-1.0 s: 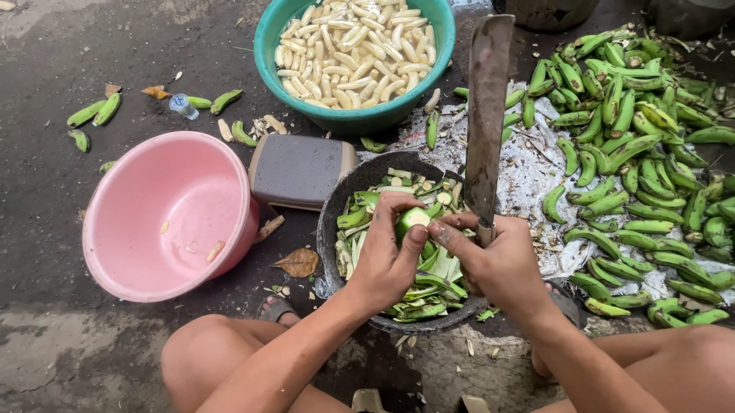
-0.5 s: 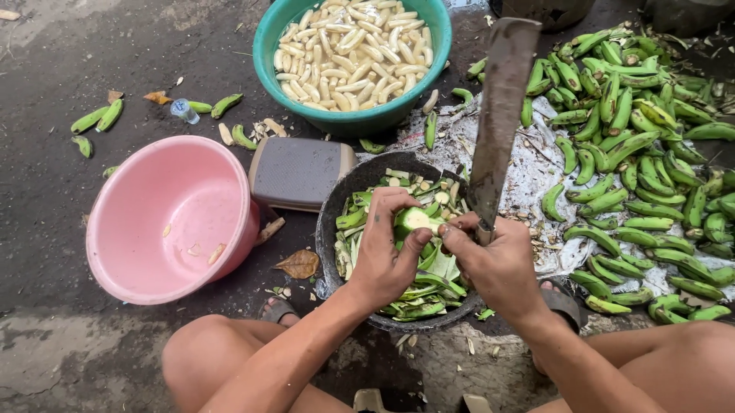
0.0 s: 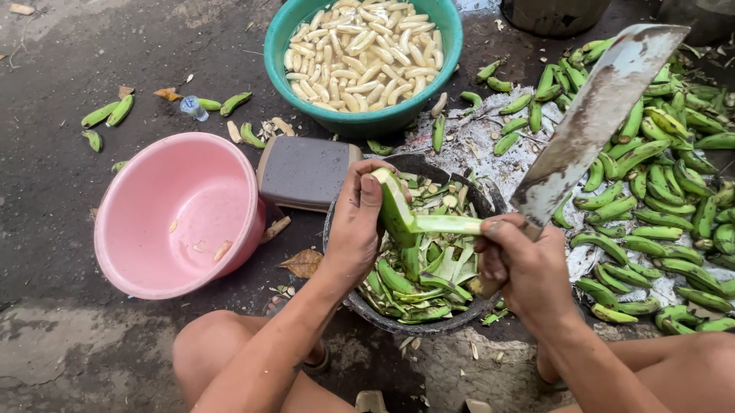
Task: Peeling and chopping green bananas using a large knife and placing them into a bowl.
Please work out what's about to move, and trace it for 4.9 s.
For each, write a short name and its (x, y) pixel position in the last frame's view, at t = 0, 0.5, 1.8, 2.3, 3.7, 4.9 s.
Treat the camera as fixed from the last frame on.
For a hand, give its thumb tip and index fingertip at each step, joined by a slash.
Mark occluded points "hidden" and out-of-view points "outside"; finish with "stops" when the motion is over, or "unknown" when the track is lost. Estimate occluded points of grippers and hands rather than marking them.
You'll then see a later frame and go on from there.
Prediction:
large knife: (580, 140) (582, 157) (424, 259) (426, 268) (510, 207) (531, 156)
green banana with cut ends: (395, 209) (367, 197) (341, 189) (356, 198) (411, 223) (446, 262)
strip of green banana peel: (448, 225) (475, 223) hidden hidden hidden hidden
left hand: (364, 175)/(387, 169) (345, 155)/(377, 156) (301, 153)/(358, 158) (326, 161)/(378, 175) (389, 203)/(420, 202) (426, 229)/(465, 247)
right hand: (489, 226)/(479, 231) (523, 211)/(524, 229) (459, 278)/(432, 335) (461, 284)/(439, 345) (477, 283)/(464, 267) (468, 240)/(472, 246)

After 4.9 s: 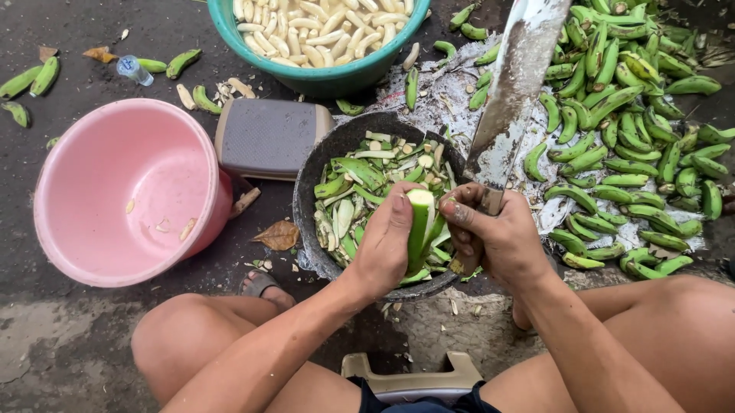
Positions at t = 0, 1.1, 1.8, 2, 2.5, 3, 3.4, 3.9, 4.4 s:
large knife: (509, 106) (488, 121) (487, 116) (514, 118) (502, 109) (475, 118) (499, 104) (460, 116) (454, 106)
green banana with cut ends: (419, 229) (419, 221) (372, 219) (391, 215) (419, 215) (410, 216) (374, 214) (351, 203) (394, 221)
strip of green banana peel: hidden hidden hidden hidden hidden hidden (414, 230) (395, 252) hidden
left hand: (396, 195)/(440, 211) (414, 213)/(430, 208) (344, 175)/(390, 180) (362, 187)/(404, 193) (402, 204)/(428, 202) (391, 191)/(428, 200) (336, 167)/(395, 182) (315, 152)/(362, 165) (368, 191)/(396, 198)
right hand: (443, 203)/(447, 209) (424, 229)/(431, 221) (441, 215)/(452, 203) (423, 231)/(431, 210) (419, 231)/(433, 220) (416, 220)/(423, 213) (442, 204)/(443, 204) (427, 208)/(438, 214) (391, 221)/(407, 214)

